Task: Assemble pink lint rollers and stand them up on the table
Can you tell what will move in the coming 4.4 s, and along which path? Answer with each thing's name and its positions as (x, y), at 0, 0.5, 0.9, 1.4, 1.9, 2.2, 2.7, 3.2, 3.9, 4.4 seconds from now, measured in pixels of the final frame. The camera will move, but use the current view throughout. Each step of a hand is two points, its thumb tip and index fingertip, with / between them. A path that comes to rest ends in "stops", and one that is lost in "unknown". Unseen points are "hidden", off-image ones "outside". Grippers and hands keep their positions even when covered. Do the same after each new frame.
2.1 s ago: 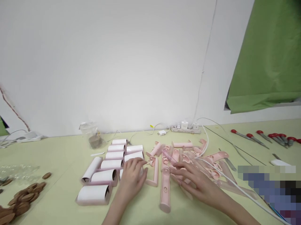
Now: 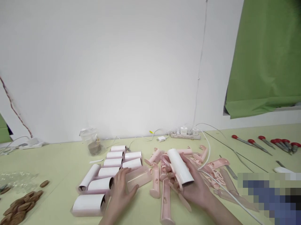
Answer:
white lint roll: (180, 167) (152, 174) (157, 196) (152, 174) (170, 182) (172, 185) (138, 167) (134, 166) (158, 191) (162, 199)
pink roller frame: (166, 201) (166, 201) (166, 201) (166, 201) (166, 201) (166, 201) (166, 201) (164, 179) (179, 213) (179, 217)
round pink end cap: hidden (141, 161) (160, 173) (139, 164) (155, 176) (158, 180) (130, 168) (131, 167) (160, 208) (163, 222)
round pink end cap: (179, 182) (176, 191) (178, 189) (180, 185) (185, 190) (188, 191) (150, 164) hidden hidden hidden
left hand: (136, 183)/(133, 172) (146, 162)/(149, 159) (163, 179)/(159, 169) (145, 167)/(141, 162) (165, 184)/(152, 177) (158, 183)/(154, 173) (132, 166)/(139, 154) (134, 166)/(142, 162) (156, 218)/(154, 168) (158, 218)/(162, 174)
right hand: (178, 156)/(167, 157) (168, 168)/(164, 165) (165, 173)/(158, 171) (171, 166)/(169, 162) (175, 162)/(168, 160) (181, 162)/(170, 160) (163, 176)/(162, 170) (174, 170)/(168, 169) (172, 174)/(175, 181) (173, 176)/(174, 181)

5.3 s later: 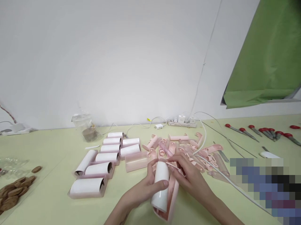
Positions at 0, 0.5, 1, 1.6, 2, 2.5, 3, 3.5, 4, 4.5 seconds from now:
white lint roll: (161, 186) (161, 186) (163, 205) (146, 188) (132, 173) (122, 162) (148, 145) (157, 179) (162, 207) (162, 211)
translucent roller cover: (136, 163) (136, 163) (136, 163) (136, 163) (136, 163) (136, 163) (138, 163) (154, 196) (166, 214) (164, 215)
pink roller frame: (173, 195) (171, 194) (172, 208) (155, 188) (139, 167) (128, 155) (152, 139) (160, 172) (163, 194) (163, 200)
translucent pink handle: (166, 150) (166, 150) (166, 150) (166, 150) (166, 150) (152, 145) (161, 149) (183, 176) (182, 198) (174, 187)
left hand: (167, 181)/(162, 162) (175, 206)/(171, 175) (166, 219)/(167, 200) (160, 196)/(148, 168) (133, 161)/(137, 157) (117, 152)/(117, 144) (134, 171)/(134, 158) (142, 209)/(136, 185) (155, 223)/(146, 187) (156, 221)/(157, 196)
right hand: (172, 166)/(167, 163) (172, 185)/(162, 175) (171, 213)/(174, 209) (185, 158)/(182, 158) (169, 149)/(169, 151) (156, 146)/(154, 144) (153, 151)/(154, 140) (170, 181)/(165, 167) (175, 203)/(167, 193) (170, 178)/(172, 182)

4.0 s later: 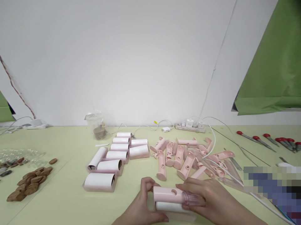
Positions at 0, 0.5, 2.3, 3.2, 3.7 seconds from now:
white lint roll: (172, 207) (172, 211) (173, 219) (175, 222) hidden
translucent roller cover: (175, 215) (173, 216) (175, 223) outside hidden
pink roller frame: (172, 195) (172, 200) (170, 208) (182, 212) (184, 215)
translucent pink handle: (193, 199) (185, 186) (175, 195) (175, 191) (175, 195)
pink handle cap with loop: hidden (169, 161) (169, 161) (174, 167) (181, 183)
left hand: (164, 222)/(154, 186) (166, 220)/(166, 196) outside/(151, 188) (189, 195)/(181, 199) (186, 204)/(184, 198)
right hand: (185, 205)/(176, 194) (182, 178)/(182, 183) (183, 154)/(178, 154) (171, 165)/(167, 168) (175, 189)/(170, 186)

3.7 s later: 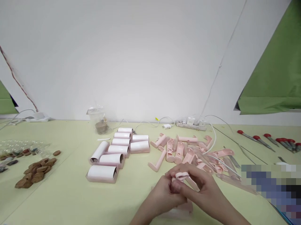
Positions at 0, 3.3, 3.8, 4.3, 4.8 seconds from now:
white lint roll: hidden (151, 134) (146, 129) stops
translucent roller cover: hidden (151, 137) (147, 132) stops
pink roller frame: (183, 206) (151, 131) (146, 125) stops
translucent pink handle: (176, 187) (152, 127) (148, 120) stops
pink handle cap with loop: (182, 177) (153, 121) (148, 112) stops
white lint roll: (102, 173) hidden hidden (142, 177) (171, 168)
translucent roller cover: (102, 180) hidden hidden (136, 182) (172, 166)
right hand: (176, 182)/(171, 179) (150, 126)/(149, 124) (146, 111)/(147, 111) (155, 166)/(149, 157) (173, 158)/(166, 160)

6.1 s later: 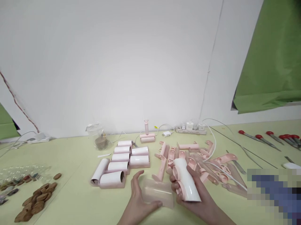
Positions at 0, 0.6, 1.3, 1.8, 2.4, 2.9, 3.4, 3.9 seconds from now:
white lint roll: (187, 181) (176, 194) (176, 202) (176, 203) (176, 205) (170, 183) (182, 201) (181, 189)
translucent roller cover: (159, 193) (155, 194) (149, 195) stops
round pink end cap: hidden (155, 170) (165, 181) (166, 181) (168, 184) (155, 176) (168, 206) (172, 188)
round pink end cap: (179, 189) hidden hidden hidden hidden (189, 195) (196, 198) (193, 191)
left hand: (156, 197)/(144, 173) (156, 170)/(155, 167) (169, 188)/(168, 173) (168, 187)/(167, 172) (169, 188)/(174, 180) (158, 181)/(155, 168) (174, 206)/(166, 195) (173, 190)/(170, 175)
right hand: (186, 168)/(175, 170) (173, 179)/(163, 189) (172, 190)/(167, 216) (175, 192)/(164, 209) (175, 189)/(167, 213) (185, 170)/(175, 165) (188, 169)/(174, 171) (188, 165)/(178, 164)

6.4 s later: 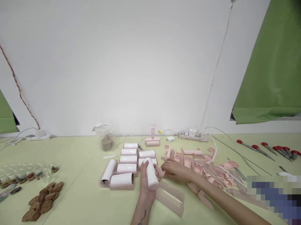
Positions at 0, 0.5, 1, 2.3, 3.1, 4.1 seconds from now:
white lint roll: (151, 174) (158, 176) (169, 184) (181, 218) (179, 208) (181, 201)
round pink end cap: (154, 186) (163, 191) (172, 203) hidden hidden hidden
pink roller frame: hidden (180, 180) (181, 192) (193, 222) (192, 209) (191, 201)
left hand: (150, 161)/(149, 163) (155, 162)/(151, 160) (169, 167)/(164, 162) outside/(182, 211) outside/(187, 192) (183, 188)/(175, 169)
right hand: (166, 175)/(164, 174) (176, 162)/(169, 161) (177, 169)/(172, 168) outside (200, 218)/(185, 195) (186, 177)/(180, 173)

